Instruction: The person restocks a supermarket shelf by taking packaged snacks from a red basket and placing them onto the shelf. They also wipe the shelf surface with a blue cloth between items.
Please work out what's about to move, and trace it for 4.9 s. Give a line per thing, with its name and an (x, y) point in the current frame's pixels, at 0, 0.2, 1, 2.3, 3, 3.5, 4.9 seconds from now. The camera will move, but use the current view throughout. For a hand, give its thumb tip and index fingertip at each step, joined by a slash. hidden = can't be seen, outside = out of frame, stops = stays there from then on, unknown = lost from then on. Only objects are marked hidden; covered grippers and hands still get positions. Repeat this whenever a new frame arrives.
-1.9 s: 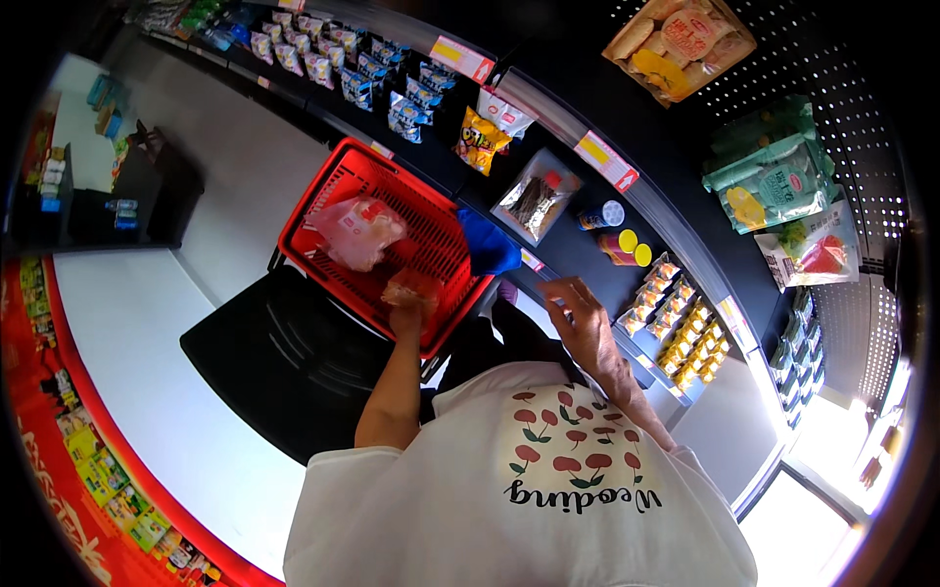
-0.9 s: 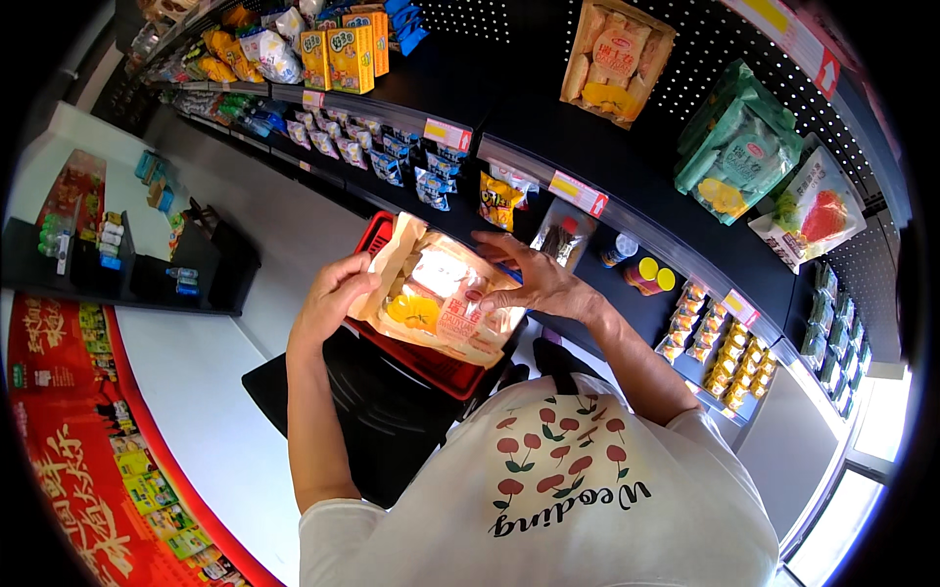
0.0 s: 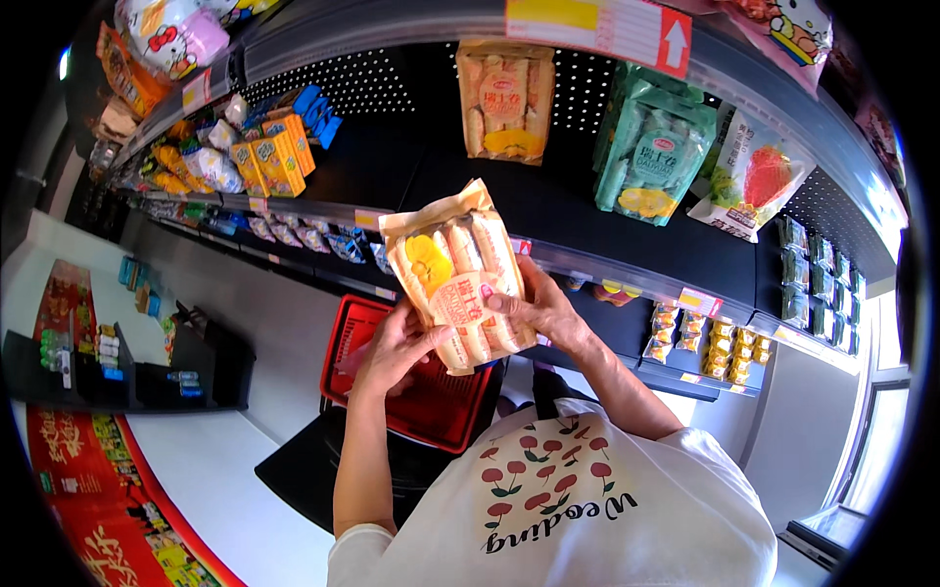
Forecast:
orange Swiss roll pack: (458, 279) (466, 246) (505, 159) (500, 133) stops
red shopping basket: (411, 382) (411, 382) (411, 382) (411, 382) (411, 382) (411, 382) (345, 371)
black chair: (331, 470) (331, 470) (331, 470) (331, 470) (353, 484) (356, 482) (330, 469)
blue cloth: (479, 345) (479, 345) (479, 345) (479, 345) (479, 345) (479, 345) (459, 334)
left hand: (448, 331)/(435, 294) (449, 295)/(431, 254) (479, 166)/(462, 133) (436, 237)/(408, 208) (286, 481)/(259, 489) (288, 490)/(287, 494) (261, 465)/(261, 472)
right hand: (489, 300)/(493, 260) (502, 282)/(510, 228) (527, 180)/(549, 142) (543, 187)/(556, 152) (524, 357)/(527, 356) (529, 363)/(534, 374) (483, 349)/(470, 362)

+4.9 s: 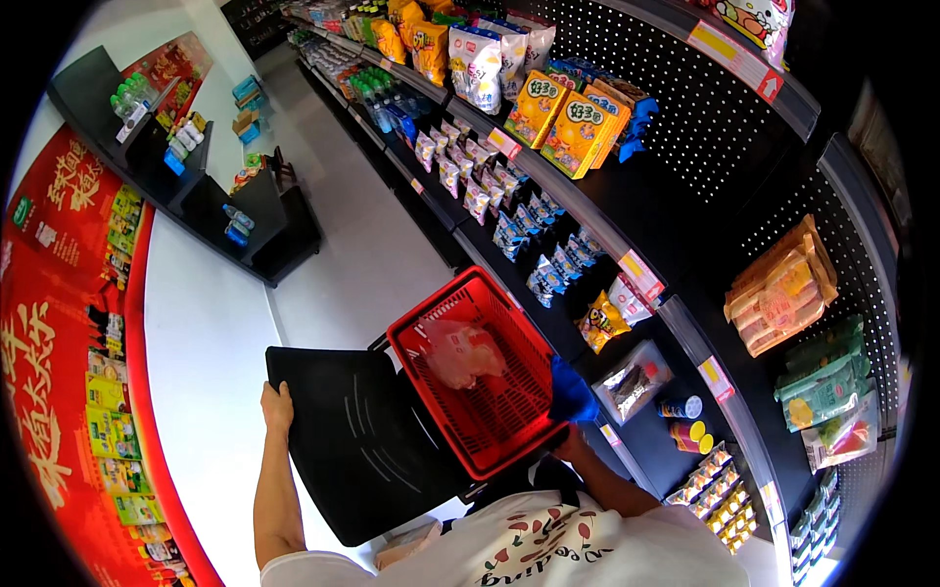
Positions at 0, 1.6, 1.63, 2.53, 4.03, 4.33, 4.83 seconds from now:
large clear snack bag with red label: (461, 352) (461, 352) (461, 352) (461, 352) (513, 211) (604, 214) (691, 193)
red shopping basket: (482, 371) (433, 316) stops
black chair: (364, 437) (326, 391) (326, 386) (331, 359) (345, 276) stops
blue cloth: (571, 393) (521, 329) (520, 327) (518, 316) stops
left hand: (283, 381)/(276, 385) (251, 346)/(250, 353) (252, 343)/(250, 350) (274, 303)/(260, 288) (456, 188)/(455, 187) (581, 153)/(581, 152) (689, 128)/(689, 122)
right hand: (567, 413)/(546, 416) (517, 360)/(504, 358) (518, 358)/(504, 356) (521, 370)/(513, 379) (521, 306)/(564, 248) (589, 297)/(639, 238) (683, 242)/(729, 225)

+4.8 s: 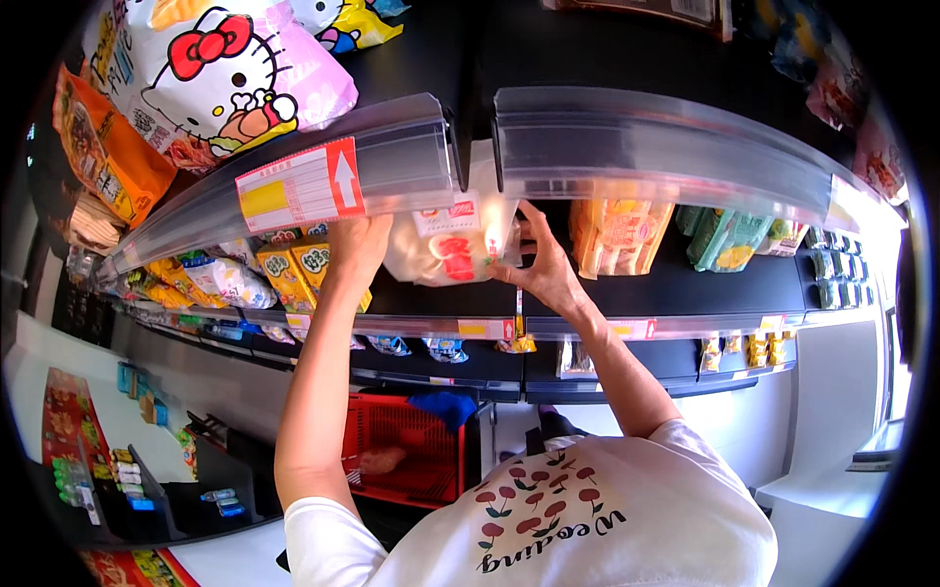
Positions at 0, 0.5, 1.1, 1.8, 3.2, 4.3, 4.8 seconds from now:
large clear snack bag with red label: (452, 235) (513, 178) (466, 231) (439, 165) stops
small clear snack bag with orange print: (382, 461) (382, 461) (382, 461) (382, 461) (349, 439) (455, 253) (459, 237)
left hand: (394, 185)/(391, 174) (402, 203)/(389, 186) (441, 230)/(415, 213) (402, 444)/(389, 441) (330, 450)/(329, 446) (425, 237)/(387, 195) (455, 281)/(427, 245)
right hand: (490, 271)/(518, 201) (503, 234)/(524, 188) (498, 226)/(511, 199) (484, 358)/(475, 332) (451, 456)/(431, 426) (479, 293)/(499, 243) (483, 283)/(503, 236)

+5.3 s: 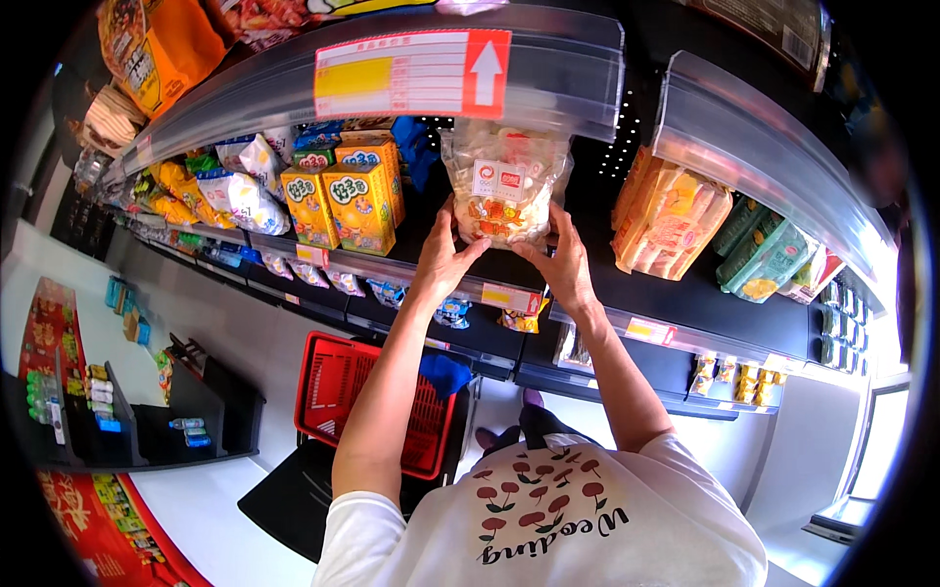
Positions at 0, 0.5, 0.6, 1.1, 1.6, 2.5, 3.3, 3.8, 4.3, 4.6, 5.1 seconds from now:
red shopping basket: (379, 405) (379, 405) (379, 405) (379, 405) (379, 405) (356, 403) (340, 398) (337, 397) (324, 386) (319, 372) (310, 372)
black chair: (311, 499) (311, 499) (311, 499) (326, 514) (340, 513) (326, 508) (310, 494) (307, 494) (297, 488) (286, 471) (278, 464)
blue cloth: (445, 374) (445, 374) (445, 374) (445, 374) (445, 374) (410, 374) (387, 370) (382, 368) (372, 355) (370, 347) (349, 345)
left hand: (488, 242)/(460, 193) (417, 351)/(395, 327) (379, 389)/(358, 371) (261, 509)/(241, 507) (278, 523)/(277, 526) (258, 516)/(258, 519) (245, 499)/(247, 504) (247, 503)/(246, 507) (237, 497)/(236, 501) (225, 481)/(224, 484) (223, 472)/(220, 477)
right hand: (516, 247)/(546, 205) (538, 295)/(546, 265) (519, 334)/(519, 308) (480, 404)/(474, 384) (496, 390)/(501, 400) (462, 384)/(458, 401) (452, 369)/(432, 387) (448, 368)/(422, 384) (428, 360)/(415, 374) (420, 359)/(405, 373) (411, 358)/(407, 376)

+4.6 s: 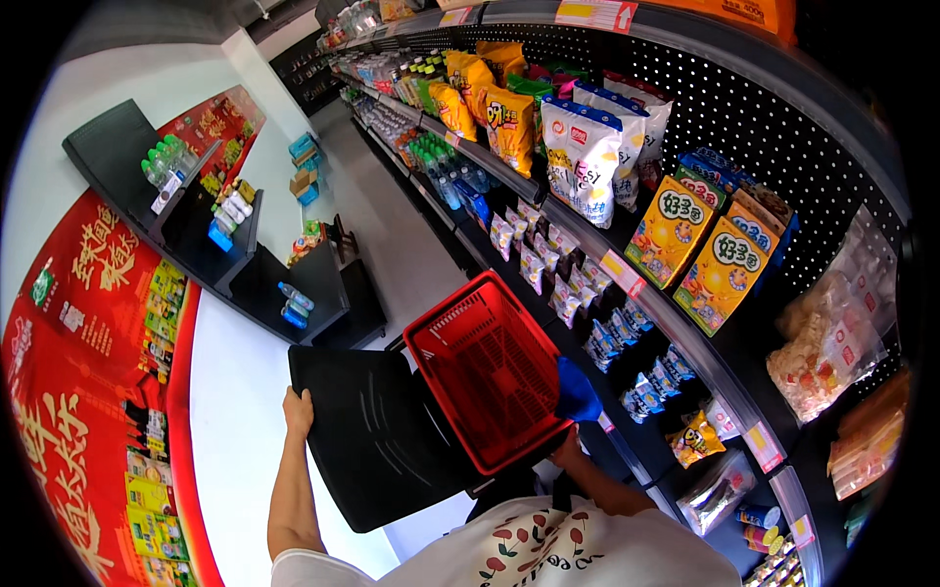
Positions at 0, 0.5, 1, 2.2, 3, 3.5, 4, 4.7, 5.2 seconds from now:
black chair: (379, 433) (374, 417) (372, 422) (377, 419) (372, 359) stops
blue cloth: (576, 392) (559, 378) (554, 376) (562, 373) stops
yellow biscuit box: (721, 274) (721, 274) (721, 274) (721, 274) (721, 274) (721, 276) (678, 314) (482, 409) (492, 421)
left hand: (304, 391)/(298, 391) (307, 379)/(299, 380) (307, 385)/(302, 387) (313, 385)/(304, 381) (657, 315)/(667, 272) (694, 297)/(691, 258) (653, 339)/(665, 271) (479, 404)/(470, 414) (484, 415)/(479, 424)
right hand: (576, 421)/(549, 423) (569, 415)/(548, 425) (571, 425)/(550, 439) (568, 458)/(566, 467) (727, 339)/(740, 322) (728, 302)/(749, 291) (675, 359)/(704, 329) (585, 419)/(595, 398) (611, 416)/(624, 398)

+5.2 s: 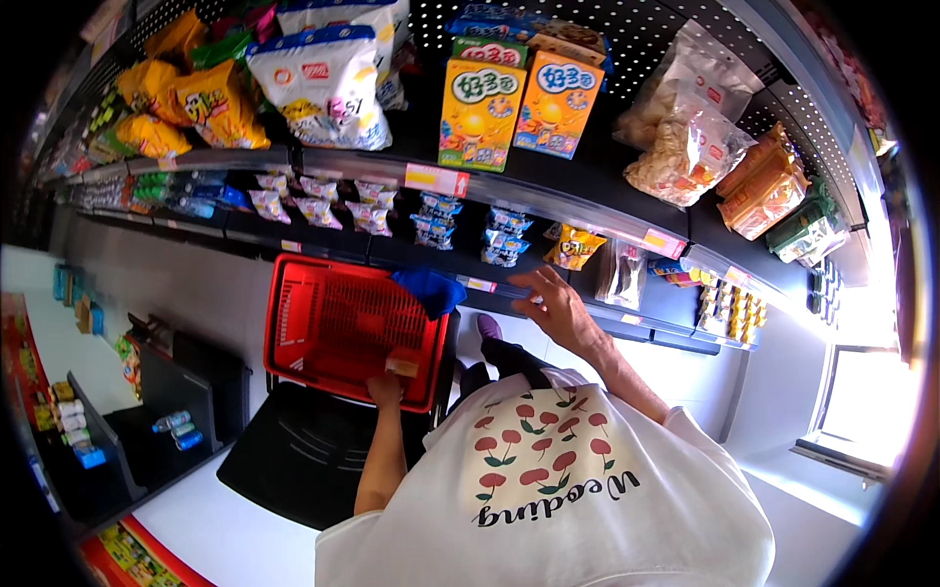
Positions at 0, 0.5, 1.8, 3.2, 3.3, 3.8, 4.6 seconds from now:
yellow biscuit box with green edge: (480, 114) (480, 114) (381, 345) (390, 339) stops
orange biscuit box with blue edge: (557, 104) (557, 104) (557, 104) (554, 103) (546, 112) (563, 184) (336, 347)
left hand: (391, 363)/(394, 373) (453, 156)/(423, 123) (379, 354)/(377, 356) (540, 125)/(518, 98) (533, 123)/(512, 99) (541, 181)/(517, 146) (329, 355)/(318, 358)
right hand: (518, 303)/(516, 281) (521, 148)/(533, 112) (475, 317)/(464, 297) (579, 127)/(591, 105) (570, 131)/(582, 105) (598, 166)/(596, 140) (467, 322)/(464, 303)

